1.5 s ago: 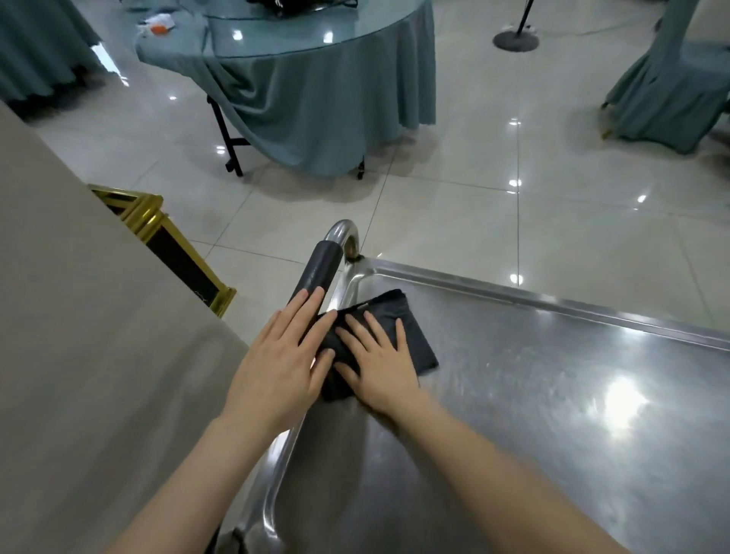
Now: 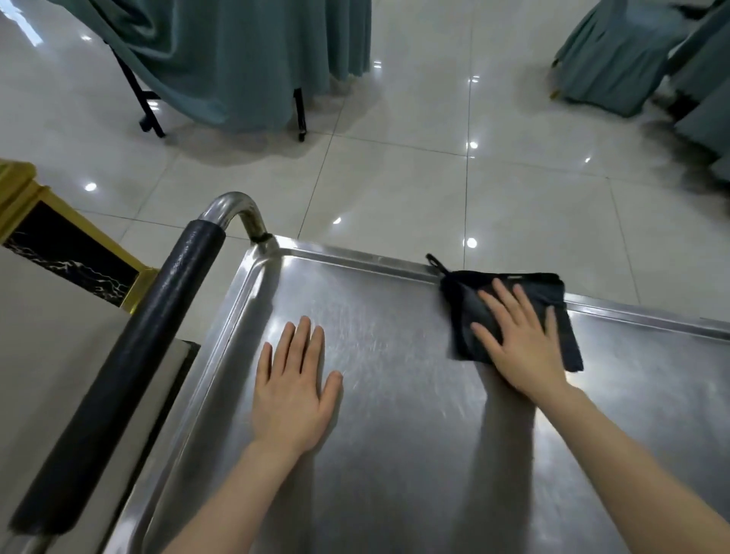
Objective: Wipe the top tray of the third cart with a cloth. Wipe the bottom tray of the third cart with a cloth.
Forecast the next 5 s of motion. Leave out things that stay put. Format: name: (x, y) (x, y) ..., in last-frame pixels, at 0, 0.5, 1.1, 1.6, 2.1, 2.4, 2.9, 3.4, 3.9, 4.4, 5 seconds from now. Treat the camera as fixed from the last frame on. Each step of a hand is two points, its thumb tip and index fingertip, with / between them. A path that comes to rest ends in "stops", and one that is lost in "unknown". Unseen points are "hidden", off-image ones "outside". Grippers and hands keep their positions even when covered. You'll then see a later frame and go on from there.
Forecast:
dark folded cleaning cloth: (511, 320) (382, 286) (445, 316) (710, 397) (611, 345) outside outside (692, 538) outside outside outside
left hand: (335, 370)/(315, 325) (331, 369)/(312, 328) (328, 364)/(317, 327) (507, 415)/(495, 364) (522, 415)/(485, 371) (628, 445)/(588, 384) (620, 454)/(577, 397) outside/(563, 533) outside outside outside
right hand: (477, 326)/(483, 294) (353, 299)/(360, 269) (410, 325)/(419, 292) (664, 377)/(685, 357) (579, 350)/(582, 315) outside outside (646, 539)/(655, 482) outside outside outside

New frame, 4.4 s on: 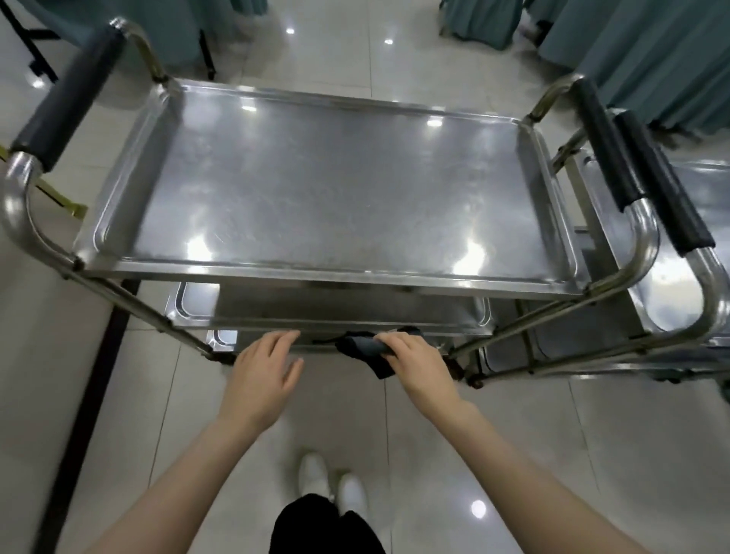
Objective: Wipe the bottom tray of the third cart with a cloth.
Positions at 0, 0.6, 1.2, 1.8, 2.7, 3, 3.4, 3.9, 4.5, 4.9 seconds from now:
dark folded cleaning cloth: (386, 351) (291, 328) (266, 304) (266, 316) (216, 247) (213, 311) (196, 283) (256, 257) (298, 258) (320, 317)
left hand: (298, 363)/(293, 336) (250, 349)/(245, 335) (229, 335)/(222, 319) (222, 327)/(206, 320) (215, 326)/(190, 309) (195, 326)/(170, 308) (188, 328)/(168, 310) (213, 311)/(214, 296) (266, 305)/(269, 289) (276, 307)/(279, 292)
right hand: (385, 353)/(377, 335) (295, 332)/(288, 324) (245, 315)/(239, 295) (250, 327)/(240, 307) (190, 254)/(193, 235) (197, 327)/(182, 310) (171, 296)/(164, 276) (233, 262)/(238, 244) (275, 260)/(281, 242) (305, 324)/(299, 304)

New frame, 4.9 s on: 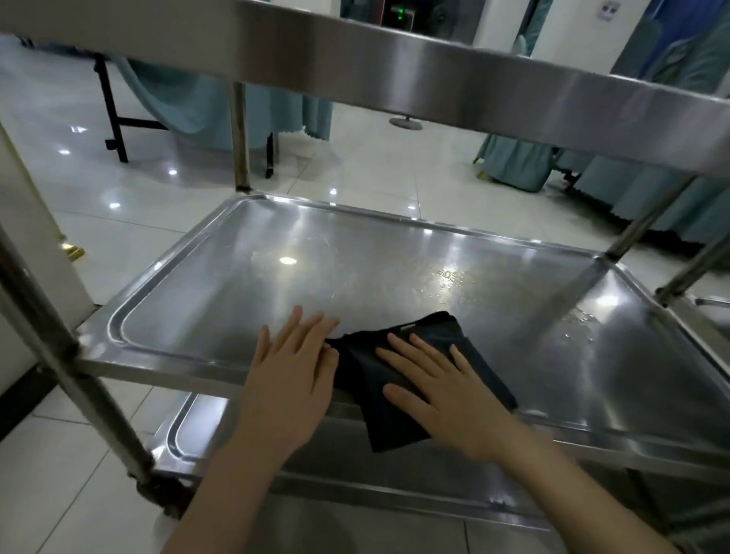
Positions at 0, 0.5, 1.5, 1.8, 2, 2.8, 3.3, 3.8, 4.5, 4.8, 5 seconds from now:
dark folded cleaning cloth: (422, 377) (449, 355) (549, 328) (577, 376) (639, 413) (649, 373) (702, 417) (666, 350) (505, 316) (697, 379) (658, 369)
left hand: (328, 343)/(335, 318) (392, 351)/(380, 308) (491, 372)/(475, 330) (502, 370)/(476, 341) (539, 382)/(509, 349) (579, 385)/(543, 352) (561, 384)/(539, 354) (563, 382)/(540, 352) (520, 348)/(510, 339) (487, 380)/(465, 366) (484, 377)/(473, 353)
right hand: (390, 390)/(375, 347) (416, 356)/(409, 320) (519, 316)/(520, 295) (550, 367)/(537, 333) (604, 411)/(587, 369) (617, 360)/(608, 331) (670, 417)/(652, 375) (630, 338)/(629, 320) (481, 320)/(477, 298) (652, 359)/(656, 343) (614, 352)/(622, 336)

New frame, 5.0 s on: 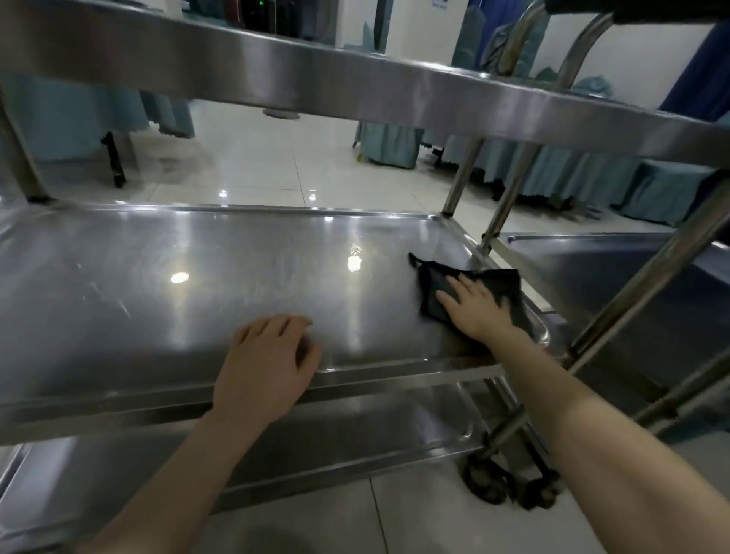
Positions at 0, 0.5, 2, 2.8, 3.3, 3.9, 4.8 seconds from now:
dark folded cleaning cloth: (473, 299) (517, 321) (382, 376) (190, 382) (362, 315) (302, 305) (214, 299)
left hand: (313, 343)/(307, 323) (313, 340)/(302, 336) (173, 364)/(186, 359) (21, 376)/(28, 366) (23, 393)/(34, 371) outside outside
right hand: (439, 293)/(448, 279) (486, 319)/(490, 300) (342, 378)/(358, 347) (129, 394)/(161, 348) (317, 303)/(343, 286) (258, 302)/(278, 279) (166, 302)/(182, 276)

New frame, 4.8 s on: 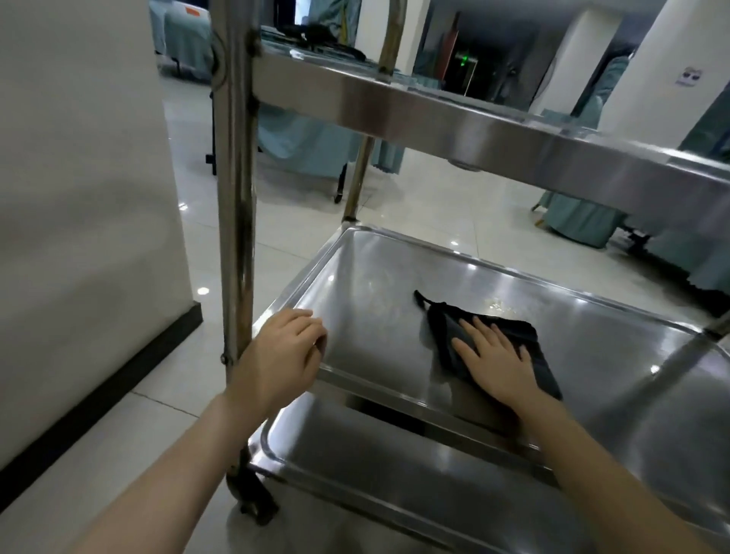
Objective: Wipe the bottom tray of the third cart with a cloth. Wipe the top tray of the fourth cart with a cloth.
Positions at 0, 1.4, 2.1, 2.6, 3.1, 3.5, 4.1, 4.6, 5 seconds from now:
dark folded cleaning cloth: (492, 351) (479, 424) outside outside (716, 546) outside hidden outside outside
left hand: (315, 344)/(321, 346) (327, 348)/(332, 321) (564, 444)/(560, 414) (559, 448)/(552, 426) (576, 488)/(548, 462) (578, 244)/(502, 264) unknown
right hand: (457, 340)/(461, 319) (447, 440)/(431, 398) outside outside (696, 545)/(668, 508) outside unknown

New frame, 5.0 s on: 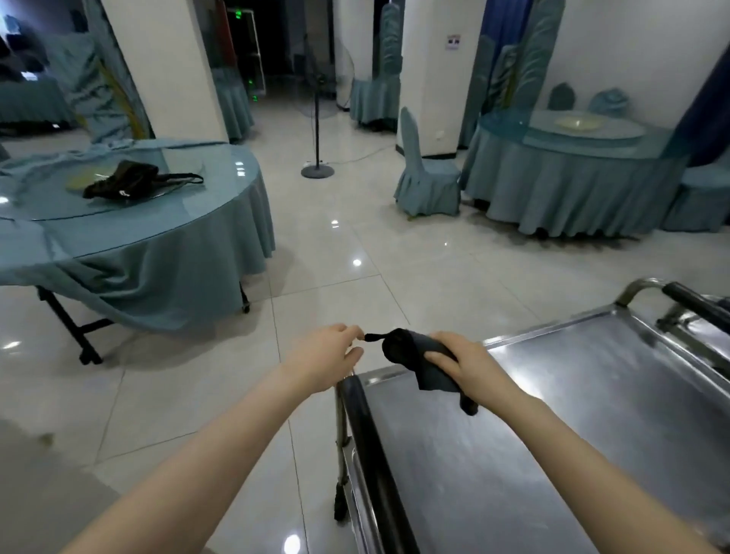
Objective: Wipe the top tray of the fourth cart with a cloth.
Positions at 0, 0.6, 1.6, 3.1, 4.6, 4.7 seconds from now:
dark folded cleaning cloth: (428, 361) (424, 306) (457, 261) (522, 329) (546, 402) (572, 434)
left hand: (362, 340)/(364, 330) (379, 268)/(387, 268) (457, 220)/(466, 224) (551, 307)/(558, 316) (549, 366)/(553, 371) (550, 365)/(553, 371)
right hand: (428, 354)/(420, 347) (425, 299)/(426, 299) (458, 256)/(467, 260) (525, 327)/(530, 340) (554, 393)/(570, 408) (584, 421)/(600, 440)

